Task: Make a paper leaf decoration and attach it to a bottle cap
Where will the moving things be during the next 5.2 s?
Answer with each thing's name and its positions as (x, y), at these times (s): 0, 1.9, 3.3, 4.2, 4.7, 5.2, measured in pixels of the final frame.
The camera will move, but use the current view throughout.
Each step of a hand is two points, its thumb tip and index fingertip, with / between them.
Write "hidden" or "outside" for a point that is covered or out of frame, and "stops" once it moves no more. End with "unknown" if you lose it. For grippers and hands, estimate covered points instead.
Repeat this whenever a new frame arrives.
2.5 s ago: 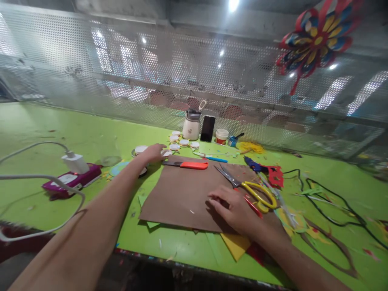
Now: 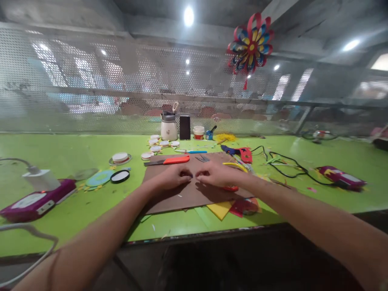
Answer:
orange-handled knife: (170, 161) (178, 162) (186, 162) (196, 152) (190, 154) (193, 153)
yellow-handled scissors: (230, 165) hidden (213, 166) hidden hidden hidden
red-handled scissors: (223, 184) hidden (210, 175) stops
left hand: (192, 179)/(192, 180) (172, 164)/(172, 164) (181, 169)/(183, 166) (185, 159)/(189, 158) (192, 157)/(194, 158) (188, 156)/(190, 157)

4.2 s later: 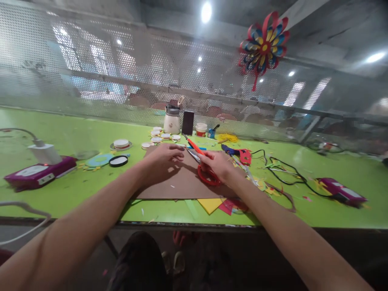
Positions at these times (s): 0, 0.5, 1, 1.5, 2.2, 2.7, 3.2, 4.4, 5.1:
orange-handled knife: (193, 145) (187, 147) (191, 147) (178, 153) (176, 160) stops
yellow-handled scissors: hidden hidden hidden (216, 167) (208, 164) stops
white decorated bottle cap: (146, 145) (146, 145) (146, 145) (146, 145) (146, 145) (150, 141) (148, 144) (152, 140) (157, 138)
left hand: (182, 151)/(186, 151) (188, 151)/(191, 151) (185, 149)/(187, 150) (159, 135)/(158, 129) (135, 136)/(131, 129) (153, 143)/(151, 140) (149, 146)/(148, 142) (154, 137)/(151, 134) (152, 146)/(147, 138)
right hand: (199, 155)/(197, 160) (194, 159)/(195, 165) (197, 155)/(196, 162) (182, 159)/(187, 157) (180, 174)/(180, 169) (181, 173)/(181, 170) (181, 175)/(181, 172) (184, 173)/(182, 169) (183, 177)/(181, 172)

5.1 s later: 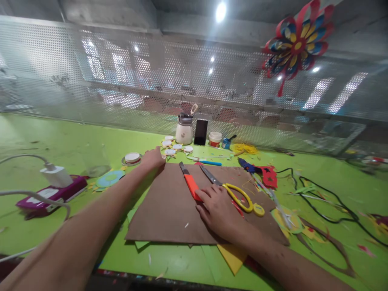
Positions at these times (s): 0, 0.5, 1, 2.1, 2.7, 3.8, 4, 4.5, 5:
white decorated bottle cap: (170, 152) (170, 152) (170, 152) (170, 152) (170, 152) (168, 151) (165, 139) (186, 145) (197, 157)
left hand: (164, 159)/(159, 149) (153, 151)/(150, 140) (171, 157)/(169, 147) (185, 153)/(182, 149) (161, 148)/(160, 145) (172, 155)/(165, 142) (169, 144)/(160, 127) (192, 155)/(173, 123) (198, 173)/(181, 146)
right hand: (198, 205)/(196, 198) (199, 205)/(196, 198) (198, 204)/(196, 199) (198, 202)/(196, 196) (199, 204)/(197, 197) (201, 200)/(199, 191) (202, 197)/(199, 191) (202, 169)/(199, 164) (205, 159)/(200, 158)

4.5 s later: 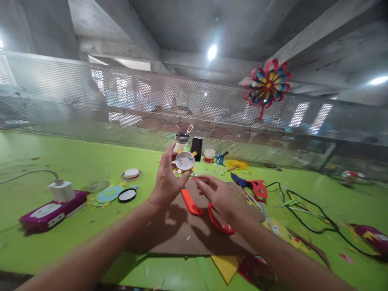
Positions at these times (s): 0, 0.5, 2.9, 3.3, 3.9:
white decorated bottle cap: (185, 161) (194, 171) (159, 166) stops
left hand: (189, 170)/(175, 143) (194, 185)/(180, 162) (163, 155)/(159, 152) (162, 160)/(158, 155) (195, 188)/(192, 186)
right hand: (198, 182)/(195, 178) (200, 173)/(196, 172) (204, 203)/(199, 206) (208, 205)/(204, 206) (228, 196)/(227, 195)

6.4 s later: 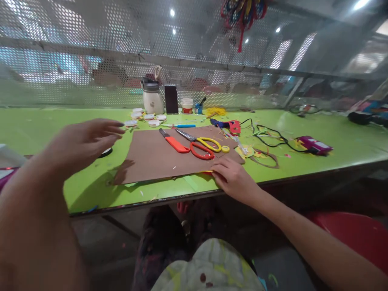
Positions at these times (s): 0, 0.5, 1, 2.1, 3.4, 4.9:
light green paper sheet: (129, 185) (130, 168) (130, 160) (124, 177) (127, 174) (178, 136)
large brown paper sheet: (176, 156) (177, 152) (178, 152) (176, 151) (180, 152) (160, 166)
left hand: (120, 140)/(124, 132) (119, 165)/(119, 151) (126, 155)/(123, 148) (109, 171)/(115, 160) (104, 180)/(109, 177) (161, 124)/(157, 124)
right hand: (214, 173)/(210, 175) (215, 170)/(210, 172) (185, 173)/(183, 168) (175, 170)/(171, 169) (179, 164)/(176, 165) (197, 110)/(192, 117)

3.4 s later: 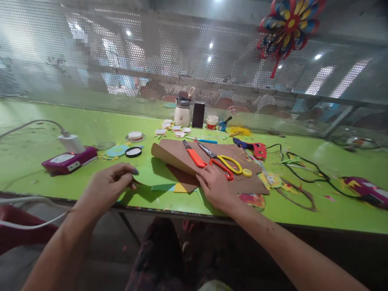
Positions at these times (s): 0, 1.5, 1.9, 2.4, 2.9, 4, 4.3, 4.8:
light green paper sheet: (152, 175) (202, 150) (204, 188) (206, 186) (203, 189) (207, 183) (208, 183) (210, 184)
large brown paper sheet: (200, 164) (179, 174) stops
left hand: (133, 177)/(136, 174) (189, 135)/(185, 135) (203, 160)/(202, 161) (203, 154)/(200, 151) (206, 160)/(204, 154) (198, 149)/(203, 151) (208, 153)/(208, 158) (210, 160)/(209, 162)
right hand: (198, 176)/(195, 177) (224, 127)/(219, 133) (206, 162)/(205, 158) (206, 156)/(208, 155) (208, 159)/(208, 154) (215, 155)/(214, 151) (216, 157)/(213, 154) (218, 158)/(213, 154)

